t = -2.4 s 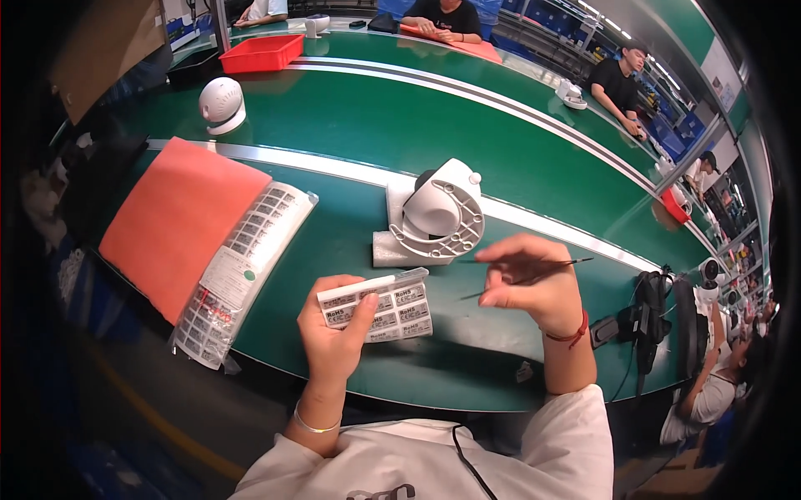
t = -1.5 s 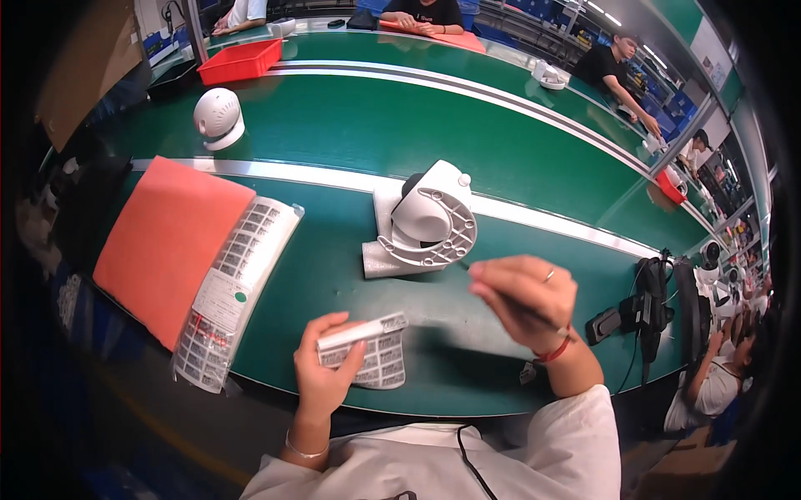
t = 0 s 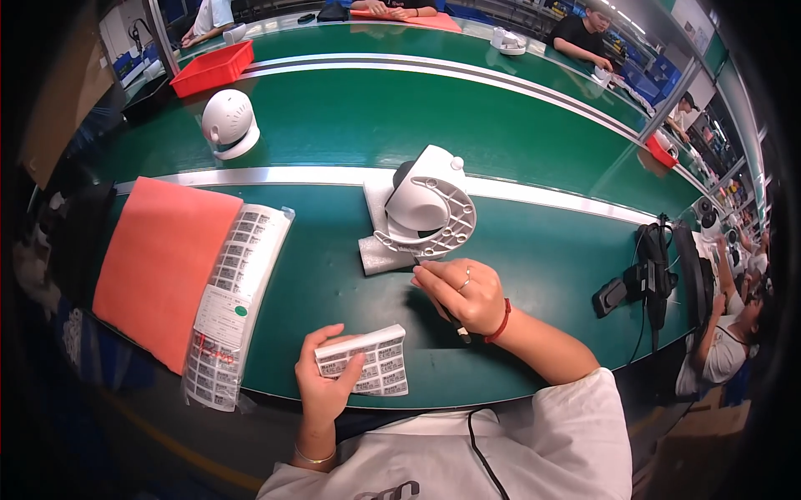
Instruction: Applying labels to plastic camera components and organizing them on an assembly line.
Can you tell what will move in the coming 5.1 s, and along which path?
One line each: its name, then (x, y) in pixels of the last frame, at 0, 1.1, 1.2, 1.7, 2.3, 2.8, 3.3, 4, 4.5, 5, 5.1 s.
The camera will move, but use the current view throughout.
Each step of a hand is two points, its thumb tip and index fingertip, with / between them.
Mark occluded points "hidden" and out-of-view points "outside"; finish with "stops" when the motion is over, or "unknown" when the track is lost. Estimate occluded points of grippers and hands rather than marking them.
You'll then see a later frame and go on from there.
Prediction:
small label sheet: (369, 361) (370, 364) (371, 364) (374, 365) (376, 365) (381, 366) (377, 369) (374, 365) (370, 353) (401, 325) (401, 326)
black tweezers: (442, 301) (455, 269) (462, 267) (428, 280) (467, 190) hidden hidden (427, 121) (480, 194) (474, 319) (475, 319)
white plastic camera with curved base: (428, 203) (428, 203) (428, 203) (428, 203) (418, 199) (492, 112) (506, 117) stops
white plastic camera with curved base: (230, 122) (230, 122) (230, 122) (230, 122) (230, 122) (230, 122) (320, 113) (393, 104) (433, 217) stops
left hand: (361, 354)/(338, 327) (364, 358)/(343, 332) (364, 358)/(344, 332) (367, 357)/(348, 333) (368, 356)/(351, 333) (376, 355)/(357, 334) (371, 359)/(354, 337) (369, 357)/(349, 332) (363, 349)/(334, 319) (398, 314)/(383, 312) (400, 315)/(385, 313)
right hand: (422, 282)/(421, 270) (424, 259)/(428, 254) (427, 259)/(429, 255) (412, 273)/(419, 262) (450, 211)/(466, 200) (480, 139)/(483, 138) (356, 167)/(347, 149) (419, 129)/(427, 117) (458, 218)/(465, 195) (440, 324)/(438, 285) (440, 322)/(437, 290)

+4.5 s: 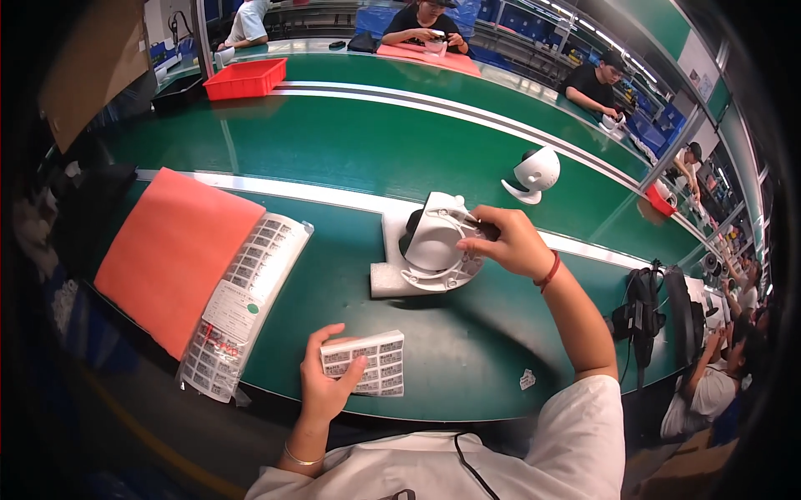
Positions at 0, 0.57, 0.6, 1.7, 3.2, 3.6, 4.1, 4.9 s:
small label sheet: (369, 362) (405, 333) (405, 333) (419, 337) (446, 337) (431, 309) (428, 295) (395, 352)
black tweezers: (483, 229) (469, 332) (470, 332) (496, 302) (501, 327) (504, 336) (501, 331) (481, 339)
left hand: (363, 358)/(340, 327) (403, 323)/(390, 320) (405, 324)/(392, 321) (393, 322)/(389, 316) (432, 330)/(430, 321) (407, 314)/(409, 300) (399, 320)/(410, 285) (374, 361)/(364, 332)
right hand: (462, 248)/(470, 229) (439, 335)/(441, 299) (439, 334)/(440, 303) (480, 293)/(470, 286) (453, 313)/(478, 283) (447, 336)/(462, 312) (447, 337)/(458, 318) (452, 316)/(461, 312)

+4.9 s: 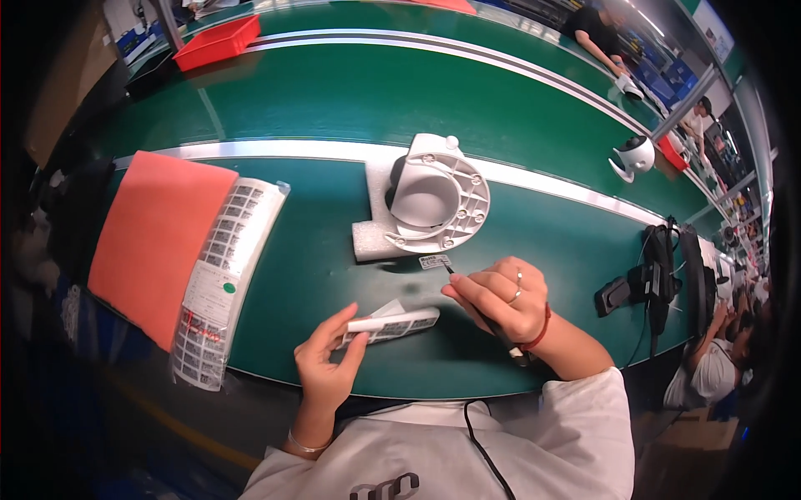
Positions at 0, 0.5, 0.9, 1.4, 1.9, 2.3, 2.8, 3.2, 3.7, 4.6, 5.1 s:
black tweezers: (484, 314) (466, 302) (466, 300) (476, 298) (481, 305) (485, 302) (502, 307) (504, 312) (499, 300) (504, 283) (492, 290)
white foam ring holder: (382, 221) (382, 221) (382, 221) (382, 221) (382, 221) (382, 221) (373, 206) (374, 205) (372, 201) (377, 200) (370, 218)
right hand: (450, 285)/(459, 282) (438, 269)/(443, 262) (437, 270)/(441, 263) (444, 268)/(451, 265) (450, 277)/(457, 269) (456, 271)/(464, 262) (473, 270)/(482, 264) (469, 287)/(477, 282) (463, 281)/(469, 272) (463, 275)/(468, 270) (458, 274)/(462, 269)

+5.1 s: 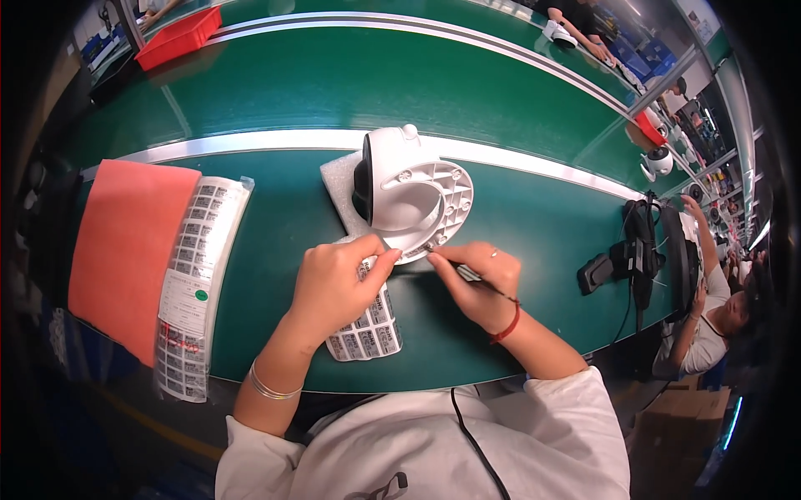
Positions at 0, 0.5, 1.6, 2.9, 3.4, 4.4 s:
small label sheet: (365, 325) (362, 309) (364, 302) (374, 309) (371, 313) (367, 319)
black tweezers: (473, 275) (570, 187) hidden (455, 252) (454, 259) (444, 259)
white plastic camera with curved base: (411, 192) (383, 196) (472, 67) (672, 114) stops
left hand: (395, 254)/(377, 264) (399, 244)/(377, 246) (397, 246)/(379, 232) (406, 248)/(398, 240) (402, 249)/(394, 244) (400, 256)/(393, 253)
right hand: (436, 260)/(441, 254) (531, 166)/(514, 139) (447, 94)/(466, 93) (442, 242)/(445, 240) (439, 246)/(445, 247) (426, 252)/(450, 252)

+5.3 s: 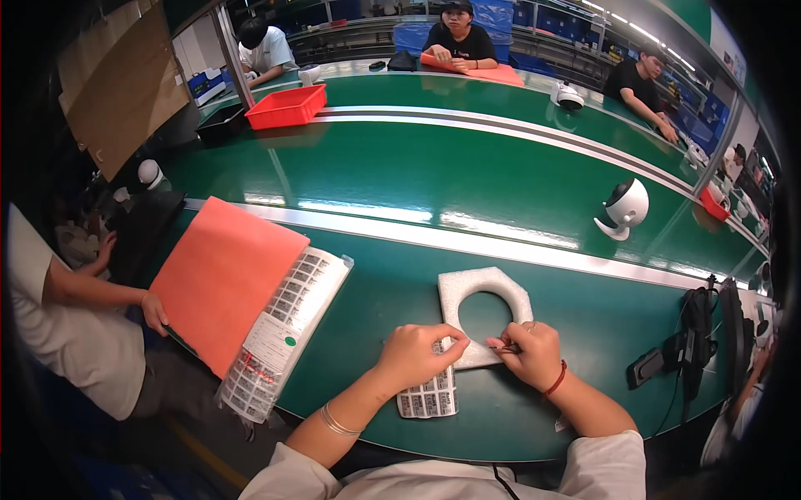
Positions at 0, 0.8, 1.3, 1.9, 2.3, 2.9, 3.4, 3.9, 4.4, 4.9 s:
small label sheet: (428, 392) (451, 380) (453, 373) (466, 366) (470, 372) stops
left hand: (464, 343)/(460, 338) (451, 335)/(444, 337) (450, 354)/(391, 290) (464, 349)/(461, 305) (465, 359)/(446, 346) (468, 367)/(456, 338) stops
right hand: (489, 344)/(511, 346) (476, 387)/(488, 367) (476, 391)/(485, 385) (494, 373)/(498, 368) (495, 382)/(495, 370) stops

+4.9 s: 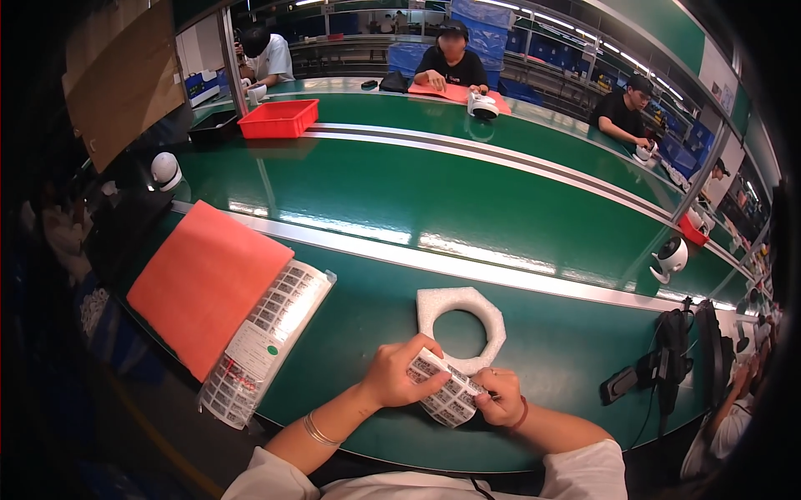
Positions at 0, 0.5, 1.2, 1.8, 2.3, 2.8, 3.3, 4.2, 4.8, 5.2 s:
small label sheet: (447, 389) (448, 388) (447, 389) (447, 387) (446, 386) (442, 385) (473, 337) (444, 347) (424, 351) (433, 348)
black tweezers: hidden hidden hidden hidden hidden hidden (528, 355) (485, 385) (480, 391) (479, 389)
left hand: (448, 376)/(437, 355) (448, 374)/(436, 354) (449, 376)/(436, 354) (448, 375)/(436, 353) (447, 376)/(435, 354) (449, 375)/(435, 357) (439, 357)/(432, 340) (442, 383)/(435, 322) (429, 355)/(429, 337) (429, 374)/(435, 336)

